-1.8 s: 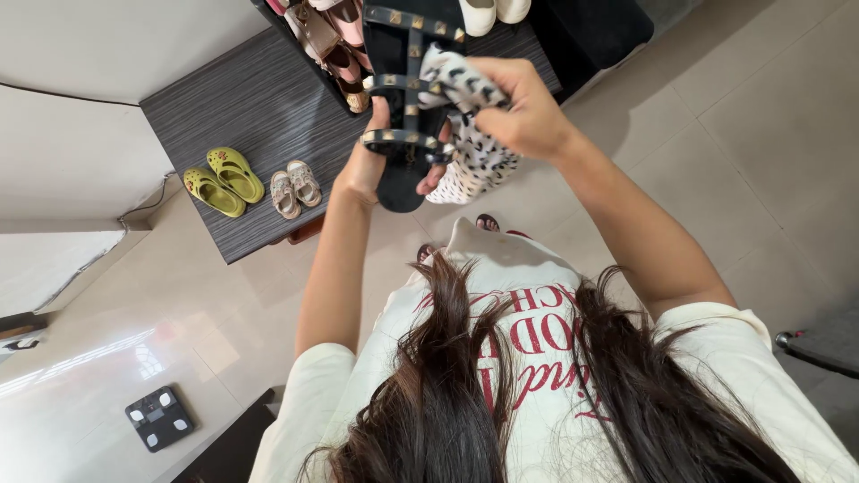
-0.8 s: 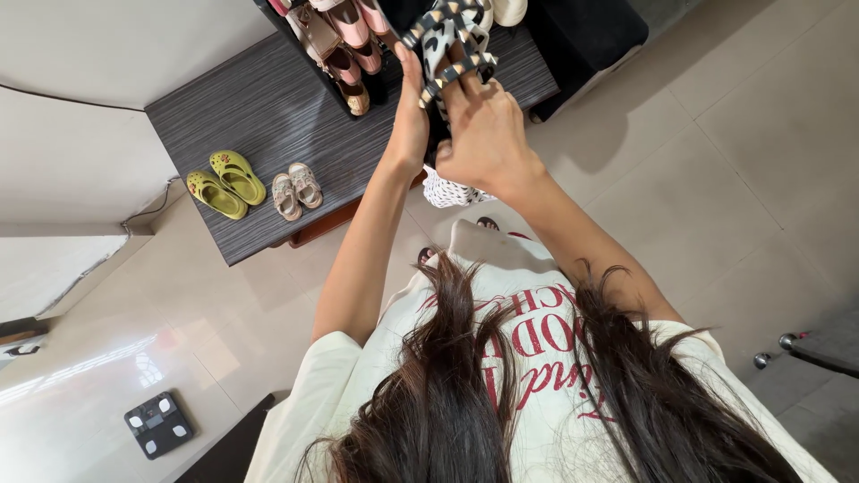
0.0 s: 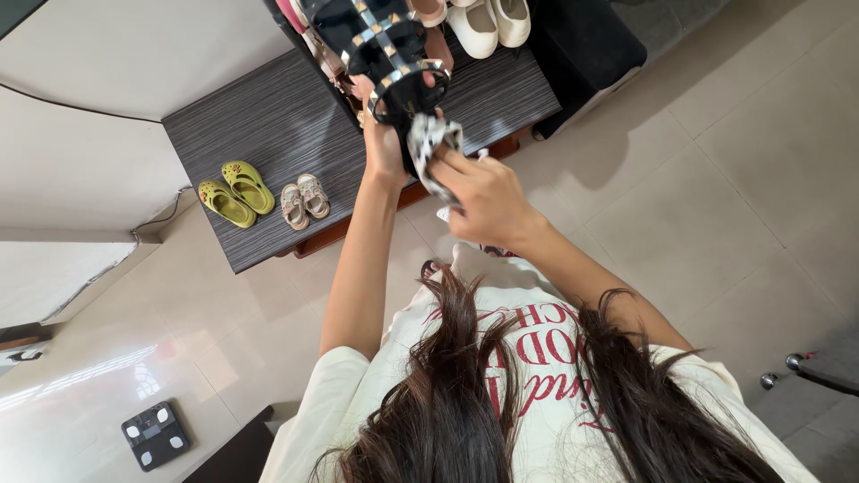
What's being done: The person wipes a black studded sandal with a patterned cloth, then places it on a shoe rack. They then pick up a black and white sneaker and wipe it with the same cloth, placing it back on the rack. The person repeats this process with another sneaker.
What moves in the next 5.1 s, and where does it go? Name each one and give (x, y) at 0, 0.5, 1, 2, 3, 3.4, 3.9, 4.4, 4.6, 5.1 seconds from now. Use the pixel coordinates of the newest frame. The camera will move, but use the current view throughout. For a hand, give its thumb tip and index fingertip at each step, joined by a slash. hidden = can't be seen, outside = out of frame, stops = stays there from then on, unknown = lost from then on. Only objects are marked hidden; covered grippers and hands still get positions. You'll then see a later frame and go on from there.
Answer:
black studded sandal: (392, 64) (408, 86) (405, 124) (601, 129) outside outside outside outside outside outside
white cloth with black pattern: (435, 150) (455, 131) (458, 146) (695, 211) outside outside outside outside outside outside
left hand: (355, 75)/(417, 70) (381, 106)/(426, 90) (383, 147)/(432, 134) (562, 143)/(630, 161) outside outside outside outside outside outside
right hand: (457, 201)/(430, 163) (453, 127)/(448, 103) (450, 168)/(453, 152) (658, 198)/(694, 213) outside outside outside outside outside outside

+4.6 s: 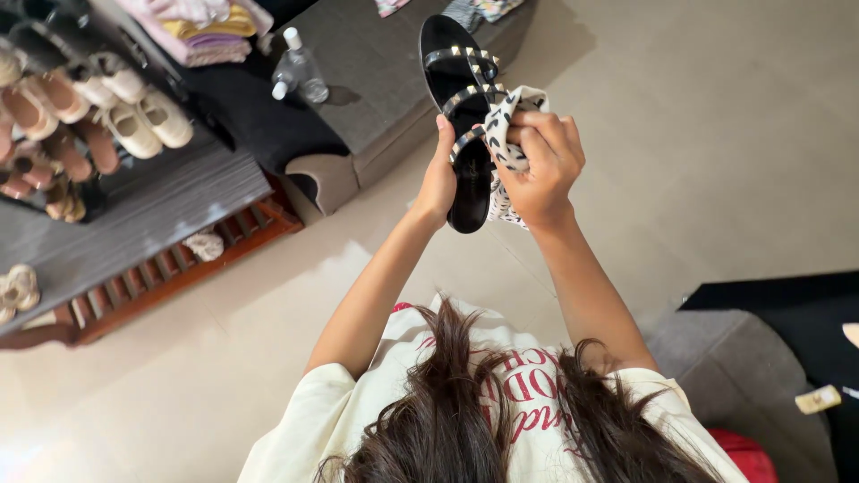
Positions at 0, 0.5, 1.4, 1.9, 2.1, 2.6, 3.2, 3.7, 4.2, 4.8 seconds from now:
black studded sandal: (463, 118) (378, 127) (297, 144) (293, 148) (282, 162) (277, 169) (276, 178) (276, 179) (217, 218) (265, 215)
white cloth with black pattern: (505, 148) (434, 192) (330, 176) (317, 214) (306, 207) (321, 204) (298, 213) (310, 232) (341, 210) (289, 204)
left hand: (439, 117)/(491, 125) (351, 133)/(410, 131) (274, 156)/(334, 154) (281, 167)/(320, 182) (263, 174)/(306, 164) (254, 178)/(306, 188) (271, 195)/(316, 205) (272, 196)/(315, 209) (210, 252)/(267, 211) (263, 244)/(308, 213)
right hand: (487, 133)/(499, 130) (400, 139)/(417, 127) (325, 177)/(316, 158) (306, 191)/(289, 182) (292, 193)/(285, 187) (301, 188)/(293, 175) (281, 202)/(279, 197) (286, 214)/(283, 213) (299, 146)/(300, 138) (279, 205)/(266, 197)

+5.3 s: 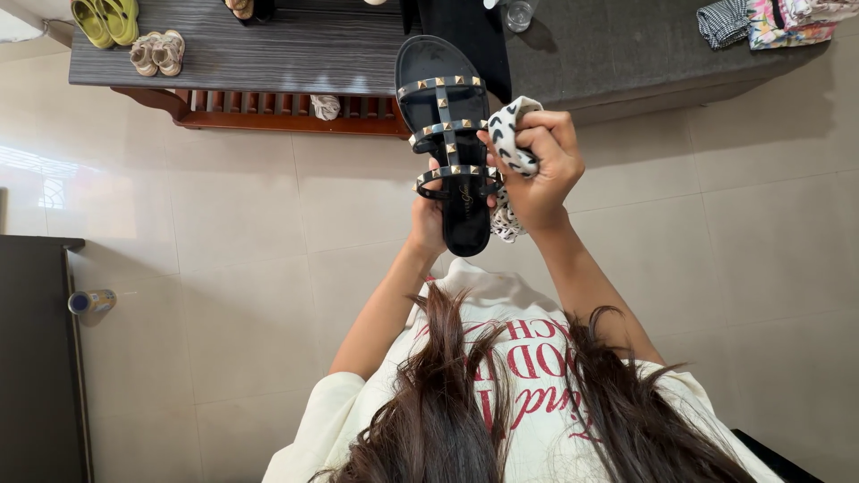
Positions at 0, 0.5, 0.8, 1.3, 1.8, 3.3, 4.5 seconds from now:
black studded sandal: (450, 140) (440, 141) (421, 145) (435, 134) (431, 135) (445, 137) (446, 143)
white cloth with black pattern: (507, 154) (506, 167) (511, 184) (496, 165) (489, 147) (497, 171) (475, 183)
left hand: (429, 161)/(489, 165) (421, 169)/(483, 176) (406, 170)/(461, 154) (413, 161)/(467, 162) (411, 164)/(459, 152) (422, 166)/(464, 157) (421, 173)/(455, 178)
right hand: (483, 134)/(502, 142) (479, 135)/(490, 135) (527, 116)/(522, 128) (465, 146)/(479, 129) (462, 140)/(485, 136) (469, 160)/(491, 147) (463, 182)/(476, 169)

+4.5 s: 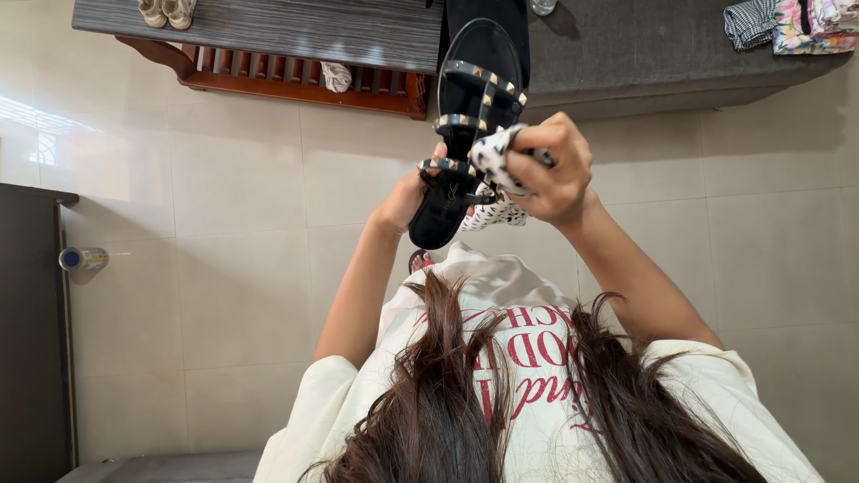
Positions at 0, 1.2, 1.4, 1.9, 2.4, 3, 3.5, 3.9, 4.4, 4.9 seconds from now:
black studded sandal: (466, 126) (446, 109) (448, 104) (456, 94) (450, 82) (414, 101) (420, 81) (390, 75) (372, 63) (370, 57)
white cloth with black pattern: (497, 172) (497, 180) (487, 161) (493, 144) (509, 112) (495, 121) (503, 135) (495, 144) (504, 121) (502, 131)
left hand: (436, 155)/(470, 164) (431, 124)/(451, 136) (432, 120)/(445, 133) (448, 90)/(457, 115) (430, 86)/(459, 122) (376, 108)/(437, 128) (389, 107)/(440, 116) (362, 96)/(414, 109) (336, 88)/(406, 93) (337, 76)/(404, 106)
right hand: (484, 169)/(500, 158) (463, 124)/(477, 101) (475, 123)/(482, 106) (485, 92)/(489, 75) (483, 60)/(503, 55) (518, 82)/(482, 66) (529, 68)/(500, 42) (526, 85)/(485, 77) (538, 62)/(499, 50) (537, 50)/(506, 43)

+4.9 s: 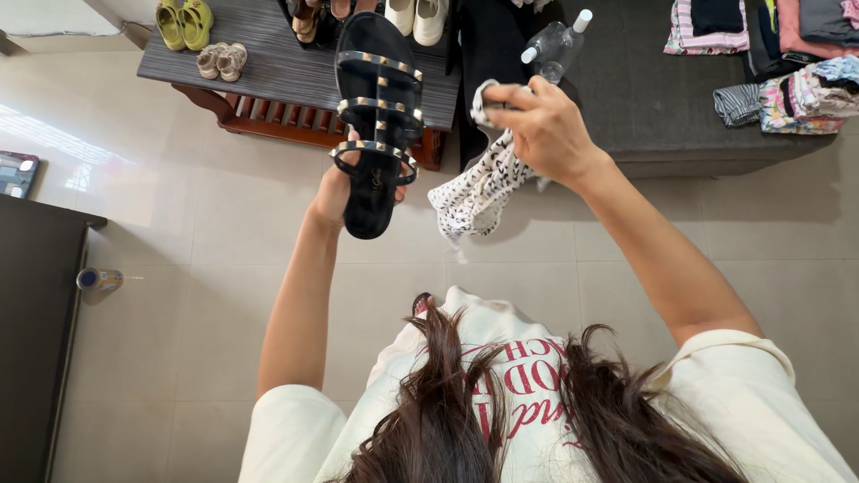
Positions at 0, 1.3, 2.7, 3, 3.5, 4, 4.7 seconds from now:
black studded sandal: (376, 121) (423, 126) (433, 115) (412, 108) (392, 112) (320, 135) (291, 136)
white cloth with black pattern: (483, 177) (535, 113) (468, 158) (473, 143) (462, 162) (419, 154) (358, 174)
left hand: (348, 133)/(403, 160) (393, 141)/(433, 156) (418, 131)/(456, 153) (383, 121)/(436, 145) (369, 127)/(423, 147) (297, 153)/(357, 158) (273, 159)/(324, 154)
right hand: (508, 114)/(481, 108) (503, 108)/(473, 88) (469, 59)/(441, 31) (498, 98)/(453, 85) (471, 102)/(425, 86) (458, 86)/(416, 37) (363, 134)/(301, 104)

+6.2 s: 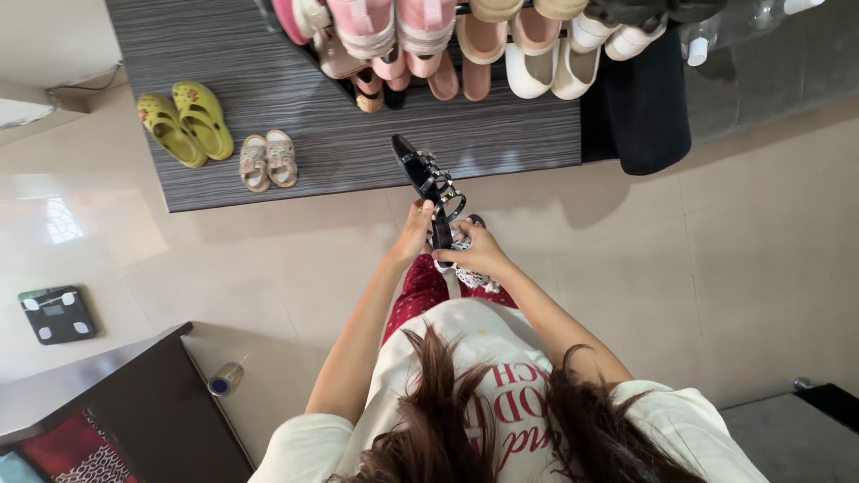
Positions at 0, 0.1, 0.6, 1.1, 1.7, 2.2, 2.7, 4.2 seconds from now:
black studded sandal: (431, 190) (437, 190) (446, 160) (434, 156) (437, 150) (430, 162) (448, 182) (416, 119)
white cloth with black pattern: (474, 268) (476, 262) (462, 227) (447, 223) (446, 222) (447, 220) (498, 201) (428, 187)
left hand: (426, 201)/(436, 203) (434, 196)/(435, 199) (420, 184)/(423, 193) (424, 191)/(424, 191) (432, 180)/(420, 170) (413, 180)/(415, 171) (418, 165)/(427, 157) (404, 132)/(404, 129)
right hand: (435, 257)/(445, 230) (443, 244)/(449, 227) (440, 206)/(448, 198) (430, 197)/(438, 187) (426, 203)/(445, 190) (438, 208)/(440, 192) (474, 183)/(471, 174) (429, 128)/(426, 140)

